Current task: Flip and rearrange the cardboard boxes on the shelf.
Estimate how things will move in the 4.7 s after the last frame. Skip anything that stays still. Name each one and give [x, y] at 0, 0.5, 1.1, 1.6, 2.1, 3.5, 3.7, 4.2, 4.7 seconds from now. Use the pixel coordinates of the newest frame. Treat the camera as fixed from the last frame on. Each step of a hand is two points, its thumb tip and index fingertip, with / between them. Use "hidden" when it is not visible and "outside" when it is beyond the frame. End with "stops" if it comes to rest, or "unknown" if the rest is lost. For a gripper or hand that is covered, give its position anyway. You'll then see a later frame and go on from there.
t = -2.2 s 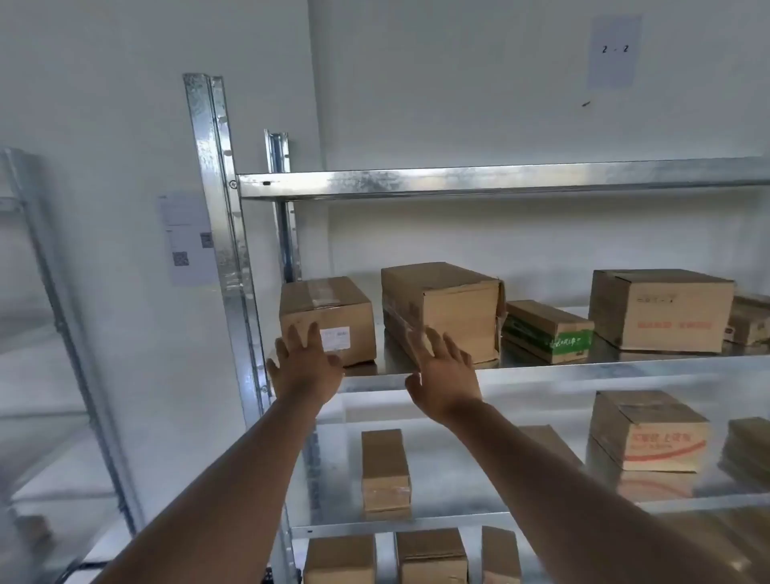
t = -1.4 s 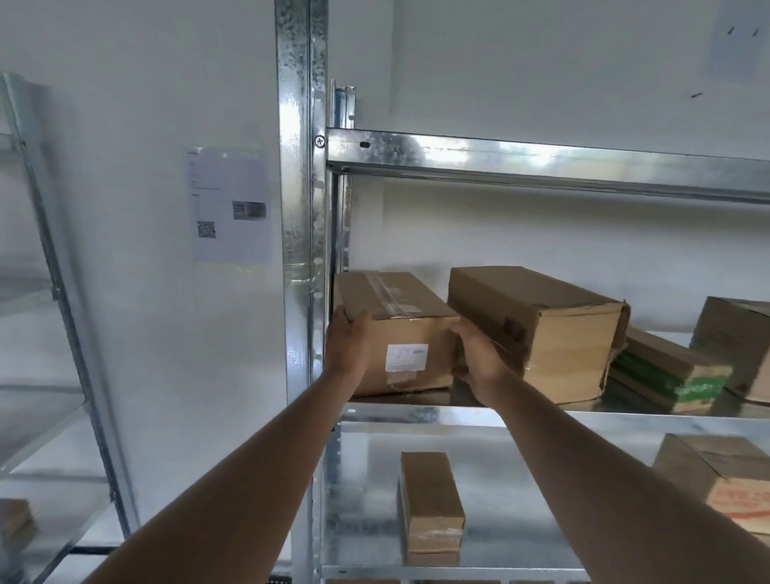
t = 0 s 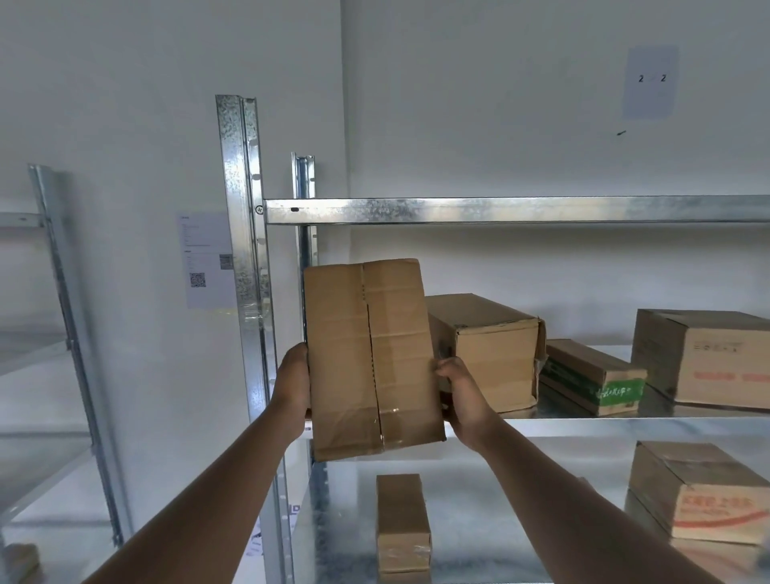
taped cardboard box with label marked 7786: [373, 359] [378, 366] [375, 368] [361, 329] [343, 329] stops
large cardboard box with blue-and-white label: [487, 349] [487, 349] [487, 349] [487, 349] [487, 349] [501, 352] [500, 352] [498, 338] [501, 341]
left hand: [306, 352]/[327, 363] [310, 346]/[328, 350] [317, 330]/[330, 329] [312, 372]/[304, 324] [318, 375]/[292, 332] [483, 323]/[492, 336] [477, 321]/[478, 342] [463, 335]/[472, 351] [464, 335]/[470, 339]
right hand: [435, 367]/[428, 367] [449, 349]/[427, 359] [433, 324]/[424, 331] [408, 357]/[412, 328] [379, 365]/[387, 341] [586, 350]/[572, 354] [594, 351]/[563, 355] [591, 343]/[556, 345] [604, 344]/[572, 342]

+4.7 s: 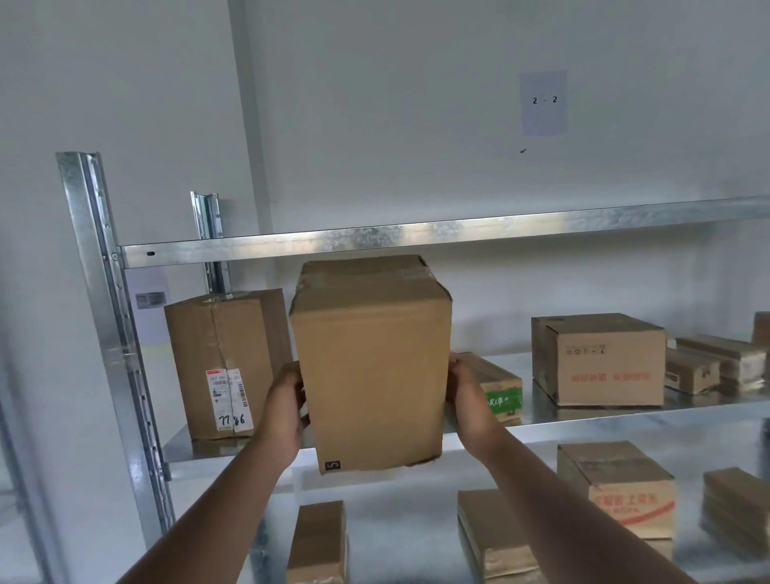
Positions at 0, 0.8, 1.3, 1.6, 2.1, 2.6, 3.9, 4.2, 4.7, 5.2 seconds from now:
large cardboard box with blue-and-white label: [372, 364] [385, 392] [358, 367] [364, 372] [355, 364] [339, 362] stops
narrow cardboard box with green tape: [492, 385] [492, 385] [492, 385] [492, 385] [492, 385] [492, 385] [487, 350] [484, 335] [495, 350] [488, 346]
left hand: [304, 365]/[323, 367] [307, 372]/[326, 375] [306, 378]/[311, 352] [319, 402]/[315, 360] [313, 388]/[298, 359] [347, 376]/[335, 342] [480, 336]/[468, 324] [464, 328]/[468, 328] [477, 338]/[491, 330] [470, 338]/[468, 330]
right hand: [447, 361]/[422, 362] [448, 338]/[418, 363] [412, 377]/[402, 360] [405, 395]/[399, 372] [372, 391]/[390, 375] [426, 363]/[425, 338] [529, 346]/[519, 352] [534, 337]/[522, 332] [533, 341]/[517, 344] [534, 335]/[516, 337]

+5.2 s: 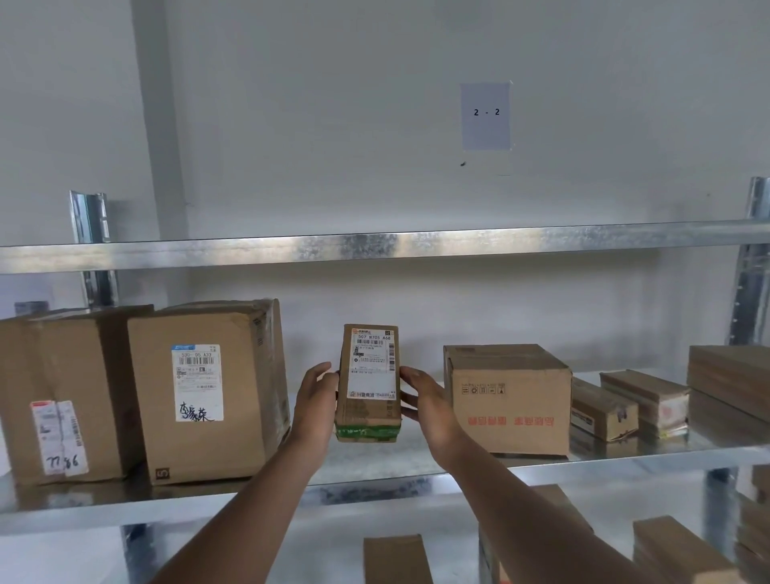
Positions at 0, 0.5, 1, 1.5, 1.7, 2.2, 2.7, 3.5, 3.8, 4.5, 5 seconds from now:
narrow cardboard box with green tape: [368, 382] [373, 385] [363, 398] stops
cardboard box with red print and orange-yellow striped tape: [508, 399] [508, 399] [508, 399] [508, 399] [508, 399] [508, 399] [508, 399] [502, 383] [504, 385] [510, 383] [506, 367]
left hand: [335, 374]/[338, 363] [344, 389]/[356, 380] [348, 404]/[352, 388] [356, 409]/[336, 371] [380, 383]/[342, 340] [460, 396]/[432, 373] [464, 389]/[490, 393] [446, 369]/[449, 360] [454, 368]/[460, 362] [462, 366]/[468, 359] [486, 361]/[481, 350]
right hand: [409, 373]/[391, 374] [400, 399]/[386, 377] [383, 419]/[378, 396] [389, 410]/[406, 384] [418, 402]/[423, 369] [586, 385]/[583, 370] [578, 391]/[577, 401] [576, 367]/[547, 369] [570, 365]/[541, 372] [584, 353]/[554, 355] [566, 355]/[547, 350]

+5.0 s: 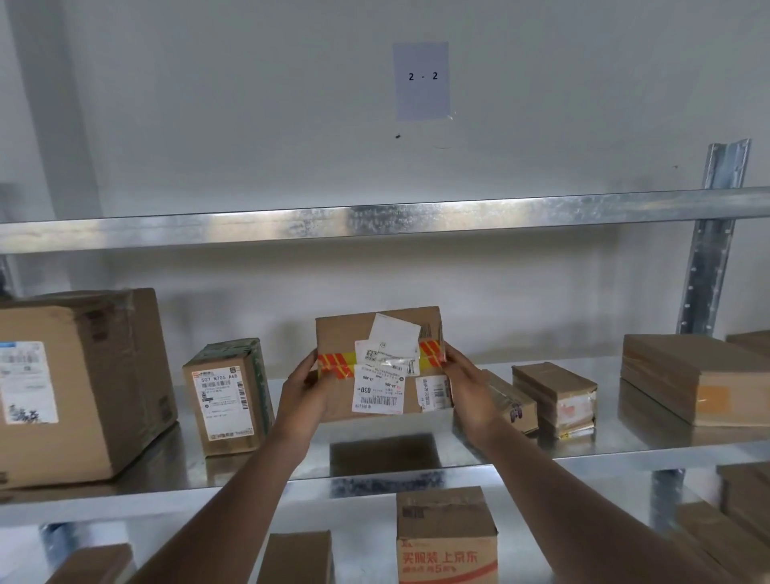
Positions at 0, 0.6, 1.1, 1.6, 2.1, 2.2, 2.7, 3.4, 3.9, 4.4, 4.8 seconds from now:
cardboard box with red print and orange-yellow striped tape: [381, 364] [356, 388] [367, 394] stops
small cardboard box with dark tape and handwritten label: [511, 403] [511, 403] [511, 403] [506, 402] [499, 363] [497, 360] [513, 354] [517, 352] [515, 350] [406, 351] outside
left hand: [337, 359]/[337, 347] [325, 405]/[303, 380] [406, 394]/[410, 354] [482, 394]/[492, 398] [466, 351]/[461, 345] [468, 351]/[461, 341] [483, 358]/[481, 342] [468, 347]/[453, 332] [484, 368]/[448, 329] [351, 345]/[357, 331] outside
right hand: [435, 352]/[428, 345] [399, 396]/[399, 376] [510, 396]/[513, 361] [532, 398]/[517, 403] [519, 371]/[502, 365] [515, 369]/[499, 368] [533, 360]/[512, 346] [540, 338]/[522, 326] [522, 366]/[518, 336] [413, 357]/[403, 329] [51, 468]/[28, 421]

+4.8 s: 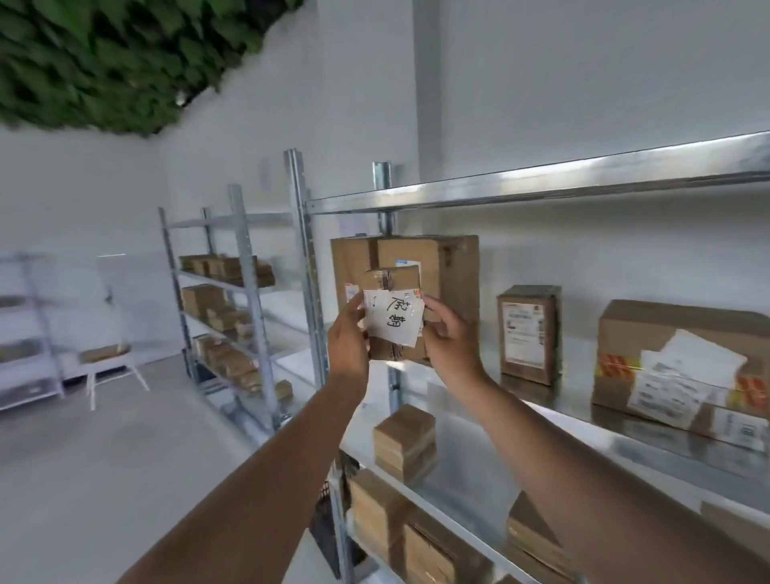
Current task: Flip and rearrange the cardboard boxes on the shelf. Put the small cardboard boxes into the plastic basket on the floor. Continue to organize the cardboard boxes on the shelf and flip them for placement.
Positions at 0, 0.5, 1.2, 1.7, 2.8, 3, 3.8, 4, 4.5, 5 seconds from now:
small cardboard box with dark tape and handwritten label: [393, 313] [153, 326] [224, 296] [265, 287] [319, 477] [325, 496] [292, 431] hidden hidden hidden
left hand: [357, 305]/[373, 295] [112, 323]/[132, 316] [211, 288]/[217, 292] [276, 288]/[281, 290] [320, 479]/[328, 479] [329, 495]/[331, 502] [325, 395]/[331, 387] [311, 328]/[317, 319] [263, 263]/[271, 247] [218, 315]/[242, 292]
right hand: [425, 327]/[418, 297] [184, 330]/[181, 311] [243, 305]/[244, 292] [292, 300]/[295, 293] [325, 494]/[334, 490] [333, 507]/[345, 509] [327, 402]/[341, 395] [315, 333]/[327, 322] [267, 262]/[272, 245] [224, 320]/[220, 298]

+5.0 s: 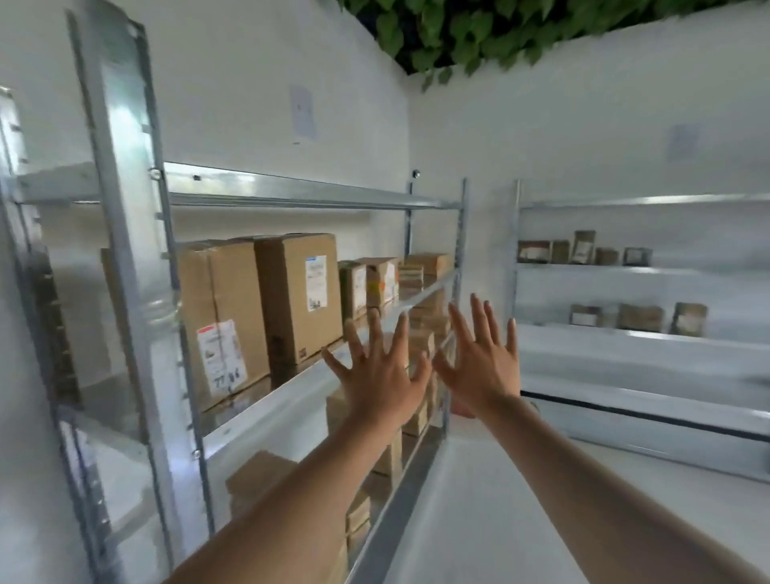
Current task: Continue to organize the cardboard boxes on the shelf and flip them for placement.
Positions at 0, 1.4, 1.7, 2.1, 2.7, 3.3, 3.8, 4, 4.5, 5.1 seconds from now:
small cardboard box with clear tape and yellow-white label: [410, 277] [410, 277] [410, 277] [416, 271] [428, 255] [432, 252] [439, 249] [437, 252] [431, 263] [435, 261]
left hand: [428, 350]/[403, 309] [444, 266]/[430, 258] [421, 264]/[407, 263] [416, 256]/[417, 259] [432, 250]/[431, 246] [430, 246]/[427, 243] [437, 242]/[429, 239] [432, 249]/[424, 242] [427, 264]/[414, 255] [455, 254]/[449, 240]
right hand: [432, 348]/[454, 299] [465, 272]/[468, 259] [442, 267]/[439, 260] [429, 261]/[426, 268] [439, 249]/[430, 250] [437, 249]/[433, 247] [439, 246]/[434, 247] [437, 250]/[433, 250] [431, 267]/[426, 266] [459, 249]/[455, 244]

